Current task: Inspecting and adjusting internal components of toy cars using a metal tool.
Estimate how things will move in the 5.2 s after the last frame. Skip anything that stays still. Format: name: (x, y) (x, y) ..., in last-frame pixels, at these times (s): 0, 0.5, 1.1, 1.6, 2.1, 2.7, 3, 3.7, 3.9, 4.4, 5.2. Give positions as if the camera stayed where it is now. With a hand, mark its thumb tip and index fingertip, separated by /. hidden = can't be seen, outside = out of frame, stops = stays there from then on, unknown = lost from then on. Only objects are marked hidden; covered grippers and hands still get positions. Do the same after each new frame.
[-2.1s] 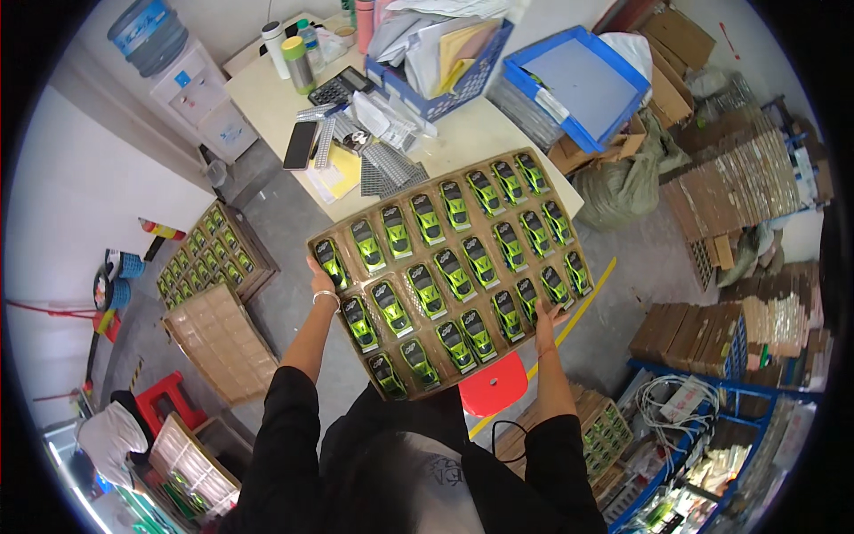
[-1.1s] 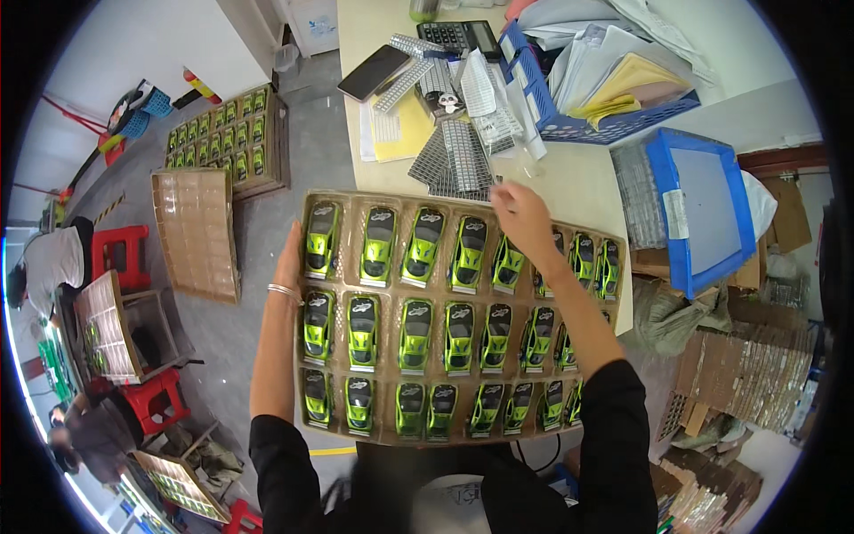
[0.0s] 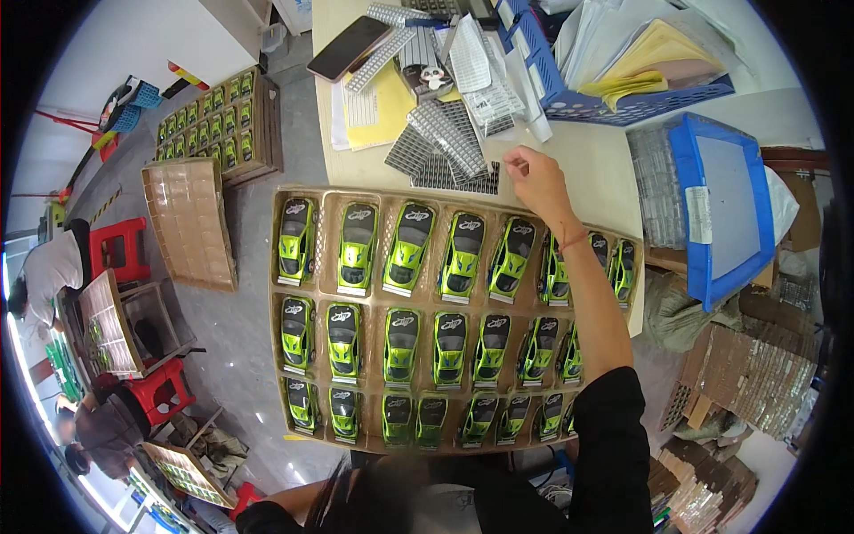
brown compartment tray of green toy cars: (447, 331) (447, 331) (447, 331) (447, 331) (447, 331) (447, 331) (447, 331) (423, 309) (423, 305) (426, 302) (427, 278)
strip of black and white stickers: (447, 138) (447, 138) (447, 138) (440, 113) (584, 214) (458, 393) (432, 430) (418, 379) stops
metal tweezers: hidden hidden hidden hidden hidden hidden hidden hidden hidden (463, 90) (569, 264)
left hand: (421, 481)/(427, 475) (419, 471)/(422, 465) (407, 435)/(407, 430) (385, 410)/(383, 405) (359, 395)/(356, 389) (322, 467)/(319, 461) (419, 449)/(419, 426) (275, 317)/(258, 294) (275, 313)/(251, 284) (273, 309)/(254, 281) (263, 303)/(262, 280)
right hand: (513, 168)/(510, 164) (455, 209)/(459, 207) (483, 172)/(507, 180) (453, 136)/(474, 126) (587, 229)/(578, 208) (464, 415)/(460, 380) (448, 446)/(439, 419) (477, 114)/(471, 104) (460, 93)/(453, 86) (465, 88)/(465, 87) (575, 257)/(572, 237)

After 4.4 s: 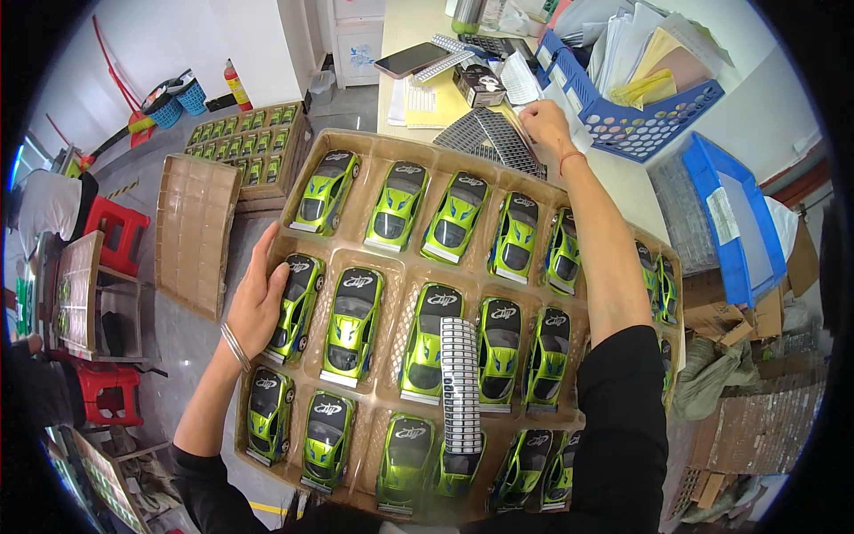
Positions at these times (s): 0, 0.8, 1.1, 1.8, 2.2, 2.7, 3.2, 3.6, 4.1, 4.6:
brown compartment tray of green toy cars: (460, 334) (460, 325) (473, 345) stops
strip of black and white stickers: (460, 383) (460, 383) (460, 383) (460, 383) (460, 383) (460, 383) (460, 383) (478, 413) (489, 391) (499, 413)
metal tweezers: (519, 120) (641, 239) (628, 372) (583, 409) (589, 406) (593, 399) (534, 430) (514, 454) (513, 454) (508, 460)
green toy car: (326, 191) (326, 191) (326, 191) (326, 191) (328, 175) (328, 177) (321, 198) (332, 180) (323, 177) (306, 184)
left hand: (283, 267)/(275, 224) (273, 260)/(279, 245) (372, 369)/(401, 347) (444, 365)/(478, 348) (329, 212)/(309, 176) (325, 200)/(313, 150) (316, 220)/(331, 190) (324, 192)/(317, 154) (320, 192)/(331, 133) (299, 207)/(306, 159)
right hand: (522, 116)/(520, 119) (648, 219)/(639, 208) (629, 373)/(615, 348) (567, 400)/(572, 396) (571, 395)/(575, 389) (575, 389)/(580, 382) (507, 439)/(513, 424) (508, 452)/(498, 448) (493, 450)/(500, 442) (502, 446)/(503, 438)

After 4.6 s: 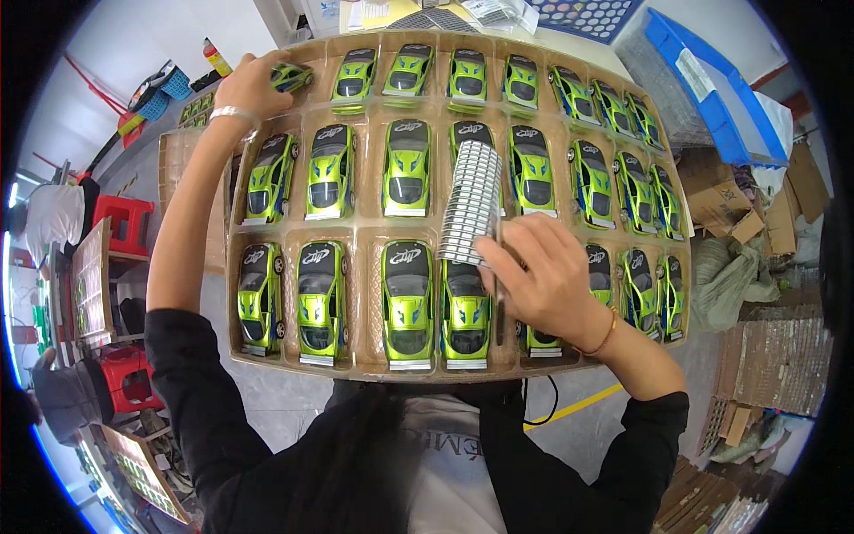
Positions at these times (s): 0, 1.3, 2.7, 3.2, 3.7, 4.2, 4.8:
strip of black and white stickers: (471, 202) (504, 246) stops
metal tweezers: (500, 280) (580, 272) (621, 246) (611, 237) (613, 240) (615, 266) (616, 274)
green toy car: (287, 77) (472, 147) (500, 183) (504, 196) (504, 190) (508, 216) (508, 216)
left hand: (282, 97)/(286, 60) (483, 152)/(461, 122) (495, 212)/(510, 143) (499, 225)/(522, 165) (498, 226)/(513, 154) (494, 255)/(510, 179) (495, 264)/(518, 202)
right hand: (492, 266)/(486, 244) (526, 267)/(526, 241) (667, 203)/(610, 239) (654, 197)/(588, 229) (655, 201)/(590, 235) (651, 230)/(591, 264) (652, 240)/(590, 277)

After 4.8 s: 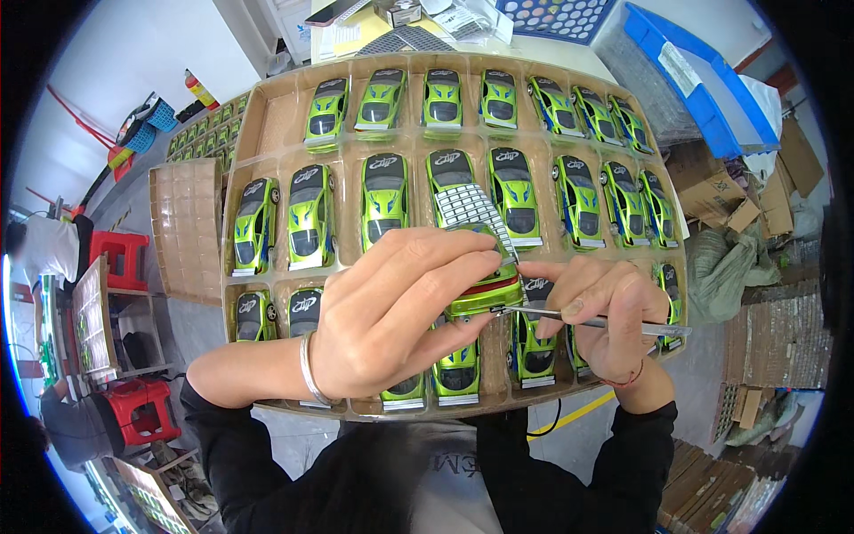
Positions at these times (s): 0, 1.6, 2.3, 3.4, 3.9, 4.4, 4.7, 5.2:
metal tweezers: (598, 320) (569, 266) (496, 294) (493, 295) (492, 295) (490, 296) (491, 297) (523, 307)
green toy car: (479, 274) (461, 272) (452, 279) (450, 278) (451, 278) (449, 278) (449, 279) (456, 278)
left hand: (474, 312)/(490, 255) (451, 325)/(462, 272) (425, 336)/(456, 315) (415, 336)/(447, 316) (429, 339)/(452, 322) (422, 343)/(444, 308) (419, 337)/(452, 304) (420, 331)/(445, 289)
right hand: (637, 284)/(571, 323) (616, 344)/(550, 272) (484, 310)/(463, 282) (478, 304)/(462, 279) unknown

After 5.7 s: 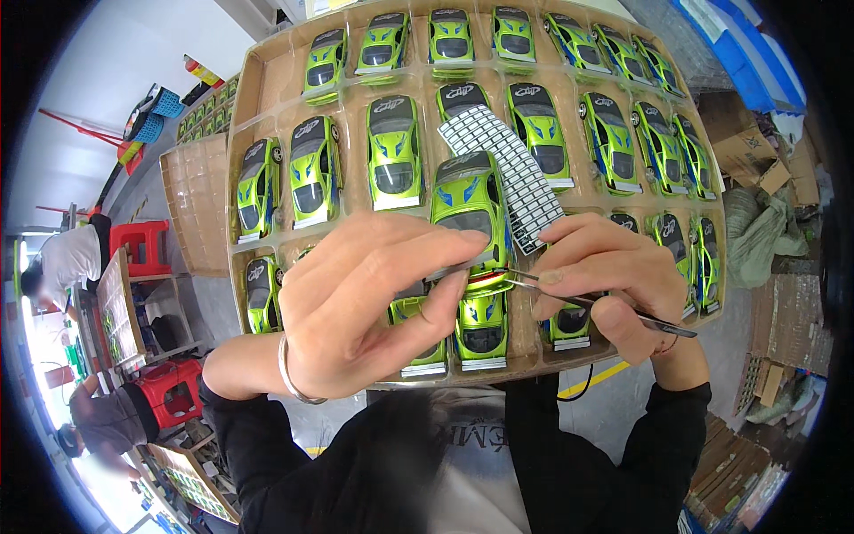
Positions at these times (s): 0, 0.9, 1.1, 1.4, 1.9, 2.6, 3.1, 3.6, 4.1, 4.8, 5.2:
strip of black and white stickers: (514, 170) (514, 170) (514, 170) (514, 170) (514, 170) (573, 206) (500, 297) stops
metal tweezers: (600, 303) (588, 320) (578, 320) (597, 286) (614, 257) (627, 272) (615, 301) (595, 276) (587, 282) stops
green toy car: (471, 218) (470, 217) (475, 213) (464, 192) (464, 152) (491, 198) (490, 216) (495, 207) (492, 204) stops
left hand: (441, 276)/(466, 239) (434, 271)/(472, 253) (438, 261)/(474, 236) (483, 289)/(504, 228) (459, 220)/(490, 156) (484, 257)/(481, 130) (476, 269)/(503, 190) (481, 239)/(484, 158) (479, 239)/(482, 156) (481, 235)/(485, 156) (491, 239)/(476, 185)
right hand: (578, 322)/(544, 284) (574, 322)/(543, 311) (558, 316)/(530, 310) (572, 269)/(537, 264) (635, 241)/(573, 238) (654, 258)/(572, 237) (637, 287)/(563, 272) (610, 263)/(549, 248) (591, 277)/(536, 254) (596, 272)/(542, 249) (600, 277)/(544, 253)

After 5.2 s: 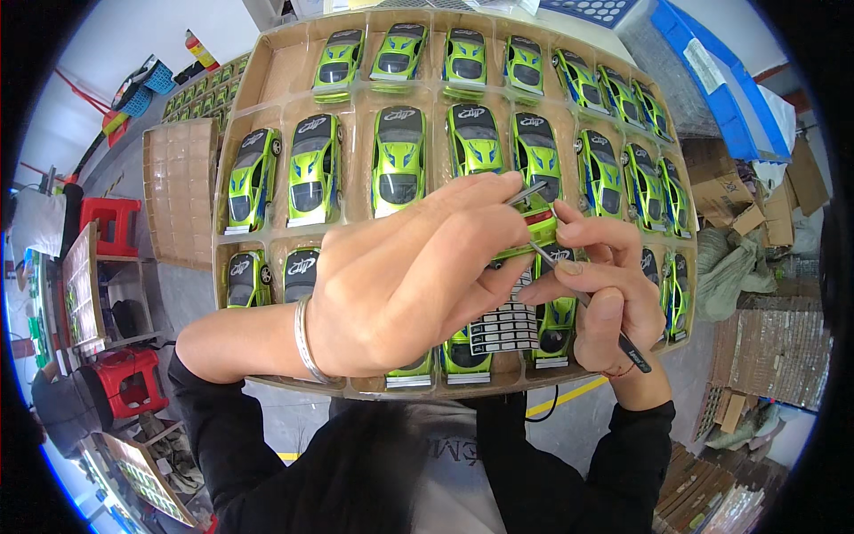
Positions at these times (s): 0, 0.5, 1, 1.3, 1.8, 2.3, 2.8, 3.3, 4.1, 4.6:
metal tweezers: (590, 304) (590, 303) (642, 300) (618, 301) (617, 307) (627, 297) (600, 283) (603, 277) (600, 291) (594, 297)
green toy car: (518, 223) (513, 220) (505, 226) (505, 231) (508, 235) stops
left hand: (503, 260)/(511, 208) (495, 259)/(500, 231) (477, 286)/(489, 260) (490, 286)/(481, 271) (494, 298)/(508, 262) (487, 296)/(519, 244) (482, 308)/(509, 248) (489, 303)/(512, 252) (492, 308)/(521, 262) (490, 306)/(513, 262)
right hand: (602, 301)/(551, 276) (600, 302)/(550, 278) (667, 295)/(607, 271) (631, 281)/(583, 269) (612, 277)/(574, 281) (639, 277)/(590, 274) (562, 338)/(552, 258) (565, 309)/(556, 256) (539, 296)/(552, 273) (535, 298)/(550, 275)

